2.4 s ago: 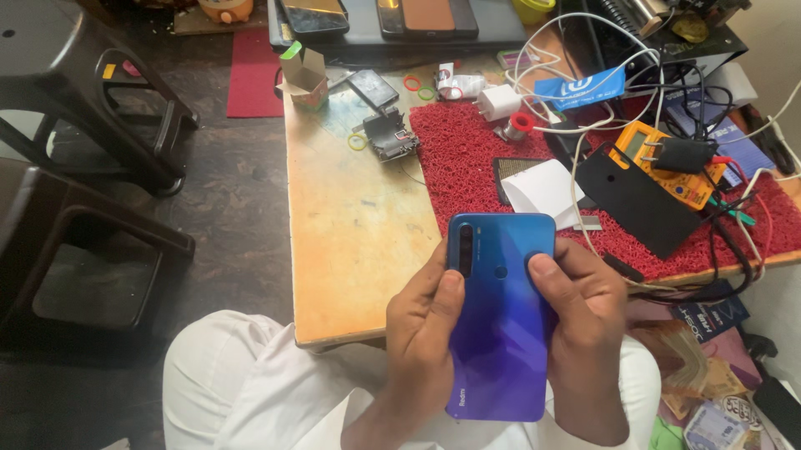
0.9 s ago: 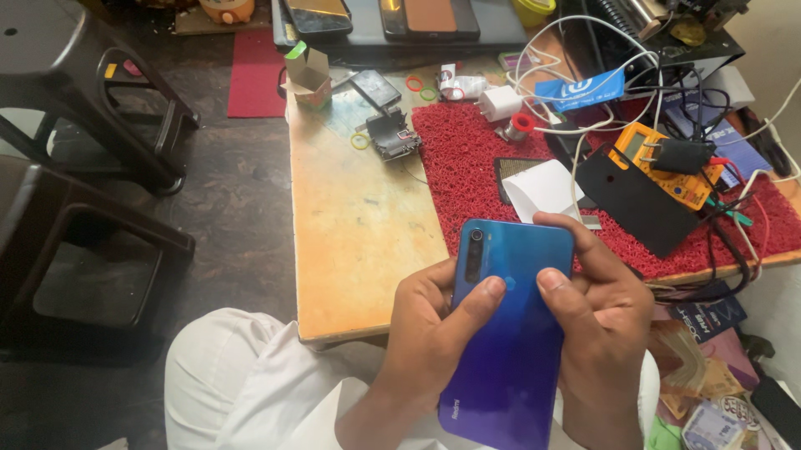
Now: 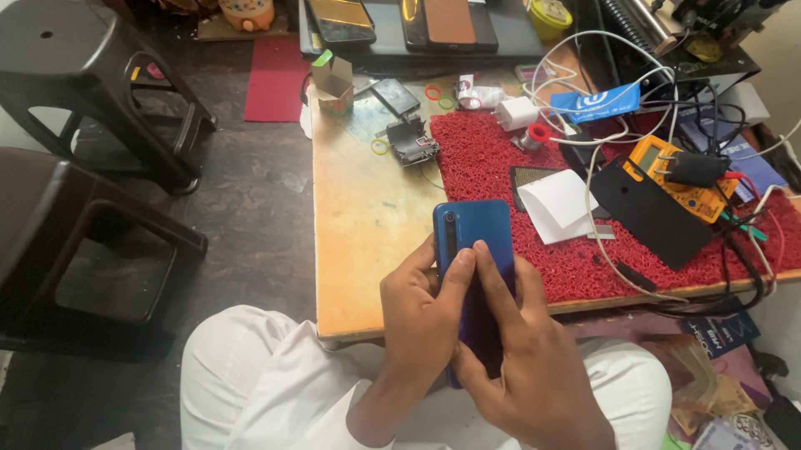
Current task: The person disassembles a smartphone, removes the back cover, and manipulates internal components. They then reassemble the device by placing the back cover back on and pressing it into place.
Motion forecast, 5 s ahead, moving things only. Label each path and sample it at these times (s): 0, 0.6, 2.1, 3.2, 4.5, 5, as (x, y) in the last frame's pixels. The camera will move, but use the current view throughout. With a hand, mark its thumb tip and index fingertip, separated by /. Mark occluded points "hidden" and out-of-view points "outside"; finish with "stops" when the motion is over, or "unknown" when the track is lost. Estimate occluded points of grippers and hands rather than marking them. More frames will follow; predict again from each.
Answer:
blue smartphone body: (477, 294) (465, 276) (449, 257) (466, 256) (470, 274) (481, 277)
blue-purple phone back cover with black inside: (478, 294) (468, 276) (475, 241) (473, 251) (470, 274) (481, 277)
left hand: (465, 255)/(474, 233) (449, 235)/(462, 229) (430, 228)/(456, 221) (427, 235)/(460, 233) (455, 240)/(465, 245) (464, 244)/(471, 239)
right hand: (460, 352)/(485, 241) (445, 339)/(516, 232) (472, 275)/(496, 216) (468, 295)/(497, 229) (486, 264)/(479, 244) (491, 264)/(489, 252)

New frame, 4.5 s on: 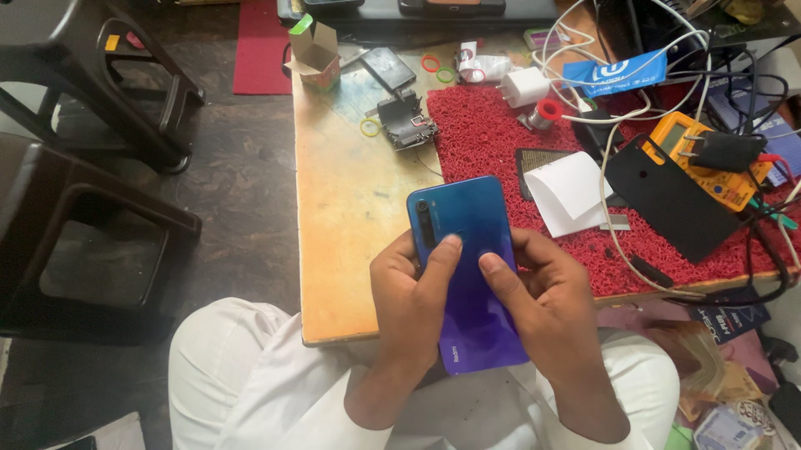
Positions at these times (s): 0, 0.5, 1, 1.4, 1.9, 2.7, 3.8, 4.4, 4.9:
blue smartphone body: (469, 275) (481, 280) (493, 290) (501, 299) (496, 310) (493, 317) (498, 330) (485, 329) (497, 324)
blue-purple phone back cover with black inside: (469, 275) (481, 280) (493, 290) (501, 299) (496, 310) (493, 317) (498, 330) (485, 329) (497, 324)
left hand: (452, 237)/(464, 242) (462, 243)/(471, 236) (477, 260)/(480, 225) (489, 271)/(490, 227) (487, 275)/(492, 243) (479, 266)/(483, 235) (485, 295)/(491, 248) (483, 278)/(494, 254) (486, 288)/(494, 246)
right hand: (488, 264)/(480, 239) (494, 265)/(492, 250) (512, 261)/(508, 246) (526, 271)/(516, 249) (513, 274)/(506, 259) (516, 259)/(496, 245) (521, 277)/(508, 253) (513, 275)/(498, 257) (523, 268)/(504, 250)

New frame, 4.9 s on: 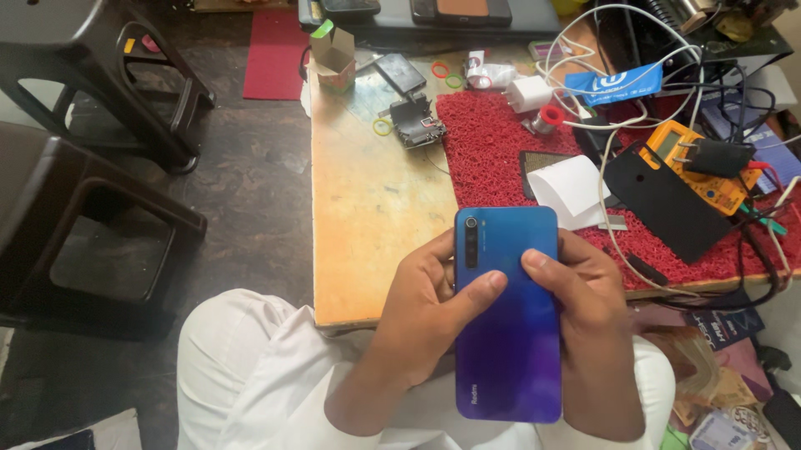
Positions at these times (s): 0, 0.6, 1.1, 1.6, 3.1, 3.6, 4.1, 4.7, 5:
blue smartphone body: (507, 312) (471, 267) (469, 264) (452, 272) (461, 285) (478, 324) (475, 274) (446, 263) (444, 256)
blue-purple phone back cover with black inside: (507, 312) (471, 267) (469, 264) (452, 272) (461, 285) (478, 324) (475, 274) (449, 261) (446, 253)
left hand: (498, 277)/(505, 239) (462, 229)/(462, 206) (451, 228)/(443, 160) (433, 242)/(410, 169) (456, 251)/(442, 181) (459, 279)/(477, 254) (448, 181)/(463, 195) (420, 204)/(426, 156) (418, 194)/(422, 160)
right hand: (532, 260)/(513, 244) (518, 317)/(491, 341) (515, 324)/(490, 338) (446, 369)/(451, 347) (509, 313)/(479, 321) (519, 357)/(520, 343) (516, 270)/(500, 290) (478, 281)/(492, 237) (442, 308)/(431, 254)

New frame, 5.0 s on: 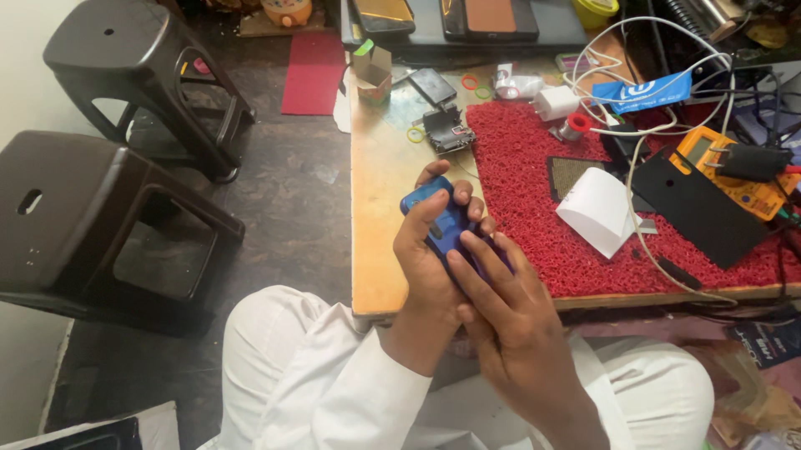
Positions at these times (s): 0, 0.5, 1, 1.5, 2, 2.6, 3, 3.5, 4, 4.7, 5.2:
blue smartphone body: (463, 255) (432, 256) (423, 270) (464, 252) (458, 258) (463, 257) (465, 257) (464, 262) (464, 265) (459, 270) (460, 271)
blue-purple phone back cover with black inside: (464, 252) (408, 254) (384, 272) (452, 246) (478, 236) (536, 224) (542, 221) (545, 221) (554, 212) (501, 186) (501, 186)
left hand: (438, 196)/(442, 165) (354, 214)/(415, 174) (307, 199)/(370, 225) (398, 203)/(428, 155) (413, 198)/(444, 157) (400, 193)/(452, 158) (401, 195)/(456, 162) (400, 201)/(456, 169) (398, 205)/(457, 171) (393, 211)/(454, 175) (397, 217)/(454, 179)
right hand: (460, 305)/(450, 253) (467, 328)/(453, 277) (454, 351)/(440, 303) (472, 298)/(473, 247) (479, 279)/(494, 225) (570, 242)/(535, 223) (573, 240)/(538, 220) (573, 250)/(553, 225) (579, 228)/(579, 198) (538, 227)/(549, 204) (484, 235)/(486, 210)

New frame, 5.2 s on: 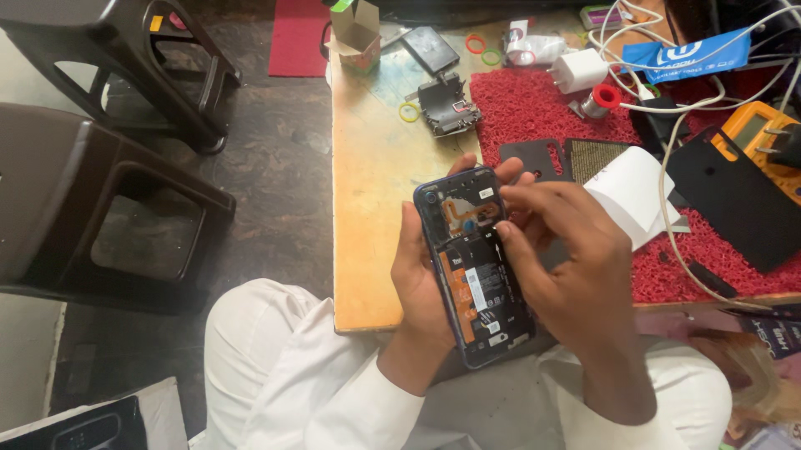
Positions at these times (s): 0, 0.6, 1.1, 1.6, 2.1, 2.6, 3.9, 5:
blue smartphone body: (474, 266) (480, 268) (480, 268) (479, 269) (482, 270) (486, 271) (482, 279) outside
left hand: (401, 201)/(472, 155) (417, 205)/(486, 160) (411, 197)/(483, 157) (412, 195)/(485, 159) (416, 197)/(487, 162) (423, 197)/(490, 172) (425, 202)/(490, 195) (453, 433)/(471, 417)
right hand: (505, 225)/(510, 194) (510, 222)/(515, 212) (522, 248)/(495, 223) (526, 240)/(502, 203) (476, 257)/(470, 217) (466, 261)/(468, 210) (462, 245)/(470, 188) (517, 438)/(502, 415)

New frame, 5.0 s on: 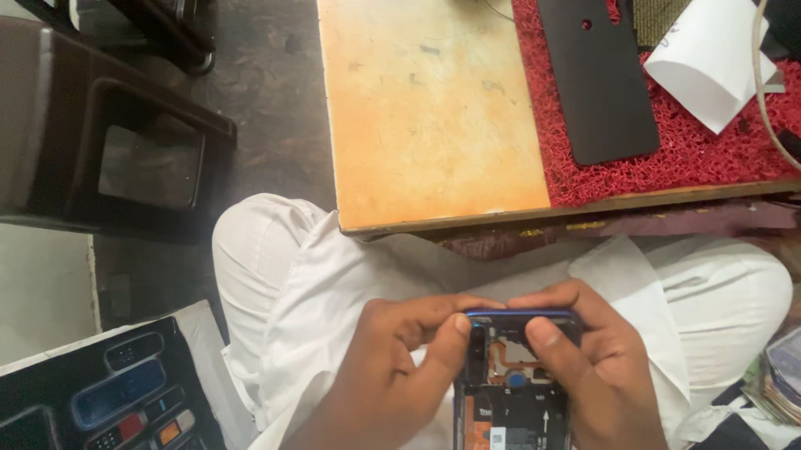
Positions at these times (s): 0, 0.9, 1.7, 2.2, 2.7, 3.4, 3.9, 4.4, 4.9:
blue smartphone body: (516, 406) (538, 427) (532, 422) (519, 390) (515, 385) (515, 392) (519, 402) (525, 420) (525, 428)
left hand: (466, 328)/(486, 311) (508, 362)/(508, 344) (507, 358)/(534, 350) (483, 313)/(514, 305) (482, 321)/(510, 301) (492, 315)/(517, 314) (497, 338)/(513, 331) (495, 362)/(510, 357) (500, 373)/(503, 365)
right hand: (537, 331)/(520, 310) (549, 364)/(554, 354) (589, 358)/(574, 303) (579, 346)/(573, 303) (582, 329)/(571, 306) (560, 318)/(581, 318) (529, 340)/(530, 320) (520, 367)/(539, 353) (516, 376)/(534, 361)

